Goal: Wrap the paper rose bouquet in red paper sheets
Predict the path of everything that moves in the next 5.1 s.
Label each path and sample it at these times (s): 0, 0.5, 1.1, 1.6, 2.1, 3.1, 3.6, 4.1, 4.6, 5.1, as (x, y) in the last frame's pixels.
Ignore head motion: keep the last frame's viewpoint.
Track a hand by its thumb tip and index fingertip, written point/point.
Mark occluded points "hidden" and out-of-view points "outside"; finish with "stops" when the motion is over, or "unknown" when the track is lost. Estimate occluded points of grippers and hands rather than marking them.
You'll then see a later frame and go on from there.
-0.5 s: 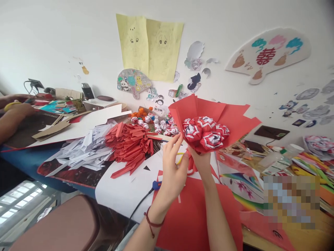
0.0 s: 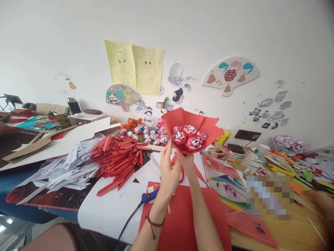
left hand: (179, 156)/(170, 139) (179, 156)/(174, 139) (178, 157)/(172, 140) (178, 159)/(171, 141) (178, 159)/(171, 143) (177, 161)/(174, 146) (177, 162)/(175, 146) (177, 163)/(175, 148) (176, 163)/(174, 148) (174, 161)/(175, 146)

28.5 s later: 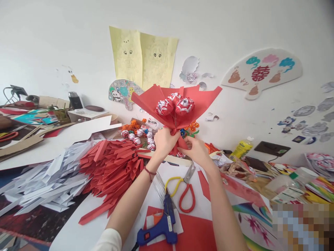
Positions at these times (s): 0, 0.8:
paper rose bouquet in red wrapping: (175, 110) (184, 134)
left hand: (179, 131)/(173, 136) (182, 151)/(179, 147)
right hand: (179, 149)/(182, 146) (188, 163)/(186, 158)

